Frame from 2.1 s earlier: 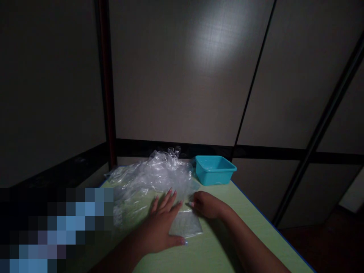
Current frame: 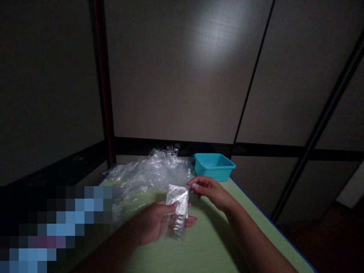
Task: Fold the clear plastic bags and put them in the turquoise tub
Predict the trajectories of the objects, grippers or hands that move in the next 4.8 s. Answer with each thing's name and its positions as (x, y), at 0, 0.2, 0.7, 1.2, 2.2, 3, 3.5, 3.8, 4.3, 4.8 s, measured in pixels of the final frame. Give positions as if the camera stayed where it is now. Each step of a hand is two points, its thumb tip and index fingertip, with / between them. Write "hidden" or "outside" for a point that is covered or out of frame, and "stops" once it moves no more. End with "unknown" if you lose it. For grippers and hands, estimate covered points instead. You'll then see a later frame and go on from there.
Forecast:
clear plastic bag: (177, 211) (180, 225) (183, 221) (184, 219) (183, 223) (188, 218) stops
left hand: (179, 204)/(189, 207) (185, 214)/(194, 224) (185, 214)/(186, 221) (178, 207)/(176, 210) (178, 202)/(182, 196) (186, 241)/(193, 224) (187, 242)/(193, 227) stops
right hand: (194, 187)/(189, 186) (187, 197)/(184, 199) (187, 191)/(192, 197) (187, 197)/(192, 201) (194, 223)/(189, 211) (196, 201)/(197, 197) (195, 202)/(197, 198) (195, 202)/(196, 198) (193, 203)/(195, 200) (192, 203)/(193, 201)

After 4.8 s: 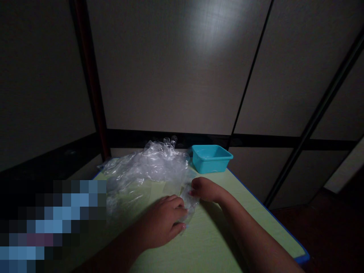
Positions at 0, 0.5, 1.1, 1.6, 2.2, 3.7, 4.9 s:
clear plastic bag: (186, 207) (185, 208) (185, 207) (179, 215) (181, 217) (180, 222) (182, 217)
left hand: (184, 227)/(192, 216) (184, 229)/(190, 217) (186, 224)/(188, 221) (172, 196)/(170, 198) (171, 208)/(171, 201) (178, 221)/(182, 202) (179, 227)/(181, 198)
right hand: (189, 194)/(191, 191) (187, 196)/(192, 196) (183, 185)/(190, 199) (181, 199)/(186, 202) (183, 203)/(185, 203) (184, 218)/(185, 235) (187, 208)/(187, 219)

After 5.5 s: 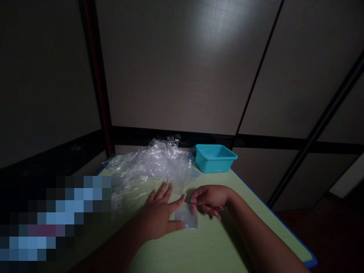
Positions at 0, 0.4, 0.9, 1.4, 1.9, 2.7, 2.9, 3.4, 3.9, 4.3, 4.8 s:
right hand: (192, 204)/(194, 214) (192, 213)/(194, 225) (192, 218)/(189, 225) (187, 216)/(186, 226) (193, 216)/(195, 231) (192, 209)/(196, 219) (195, 207)/(199, 216) (196, 207)/(199, 216) (197, 208)/(199, 216) (198, 208)/(199, 217) (191, 189)/(195, 198)

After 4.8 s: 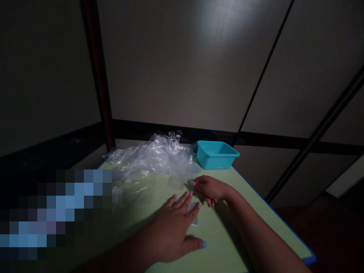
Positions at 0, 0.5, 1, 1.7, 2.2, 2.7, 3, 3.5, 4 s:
clear plastic bag: (191, 213) (189, 213) (187, 212) (188, 207) (187, 194) (181, 181) (181, 180) (192, 170) (239, 145)
left hand: (206, 246)/(202, 205) (194, 209)/(199, 192) (189, 220)/(185, 184) (188, 193)/(185, 183) (188, 188)/(188, 190) (181, 180)/(179, 181) (181, 179)/(178, 179) (178, 171)/(177, 177) (207, 165)/(206, 151)
right hand: (192, 185)/(196, 194) (192, 197)/(193, 196) (191, 199)/(193, 200) (192, 198)/(192, 197) (190, 186)/(193, 185) (187, 182)/(189, 181) (188, 179)/(190, 178) (198, 167)/(200, 169) (246, 146)/(243, 149)

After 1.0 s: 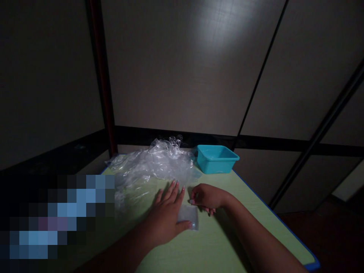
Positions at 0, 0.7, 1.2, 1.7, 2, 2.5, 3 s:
clear plastic bag: (188, 217) (189, 212) (187, 199) (182, 186) (181, 184) (192, 175) (238, 149)
left hand: (190, 225)/(186, 189) (189, 198)/(186, 187) (189, 193)/(188, 195) (181, 185)/(179, 186) (181, 183)/(179, 184) (178, 176)/(178, 181) (208, 170)/(206, 155)
right hand: (192, 204)/(194, 205) (193, 203)/(193, 202) (190, 191)/(193, 190) (187, 187)/(190, 185) (188, 184)/(190, 183) (198, 172)/(200, 173) (244, 151)/(242, 154)

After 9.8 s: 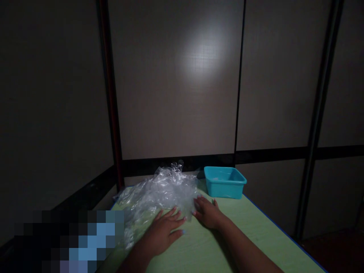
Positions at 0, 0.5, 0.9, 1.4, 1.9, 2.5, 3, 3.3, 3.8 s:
clear plastic bag: (183, 203) (182, 199) (182, 201) (181, 213) (176, 214) (185, 232) (181, 224) (179, 222) (178, 221)
left hand: (182, 234)/(188, 219) (178, 206)/(183, 205) (170, 202)/(174, 194) (169, 197)/(178, 192) (163, 194)/(171, 189) (182, 211)/(188, 207) (176, 205)/(184, 198) (179, 207)/(186, 200) (177, 208)/(182, 197)
right hand: (194, 213)/(194, 200) (196, 215)/(189, 198) (190, 203)/(193, 208) (186, 220)/(184, 217) (189, 208)/(191, 205) (184, 212)/(182, 214) (187, 205)/(185, 210) (183, 215)/(184, 209) (179, 217)/(182, 209)

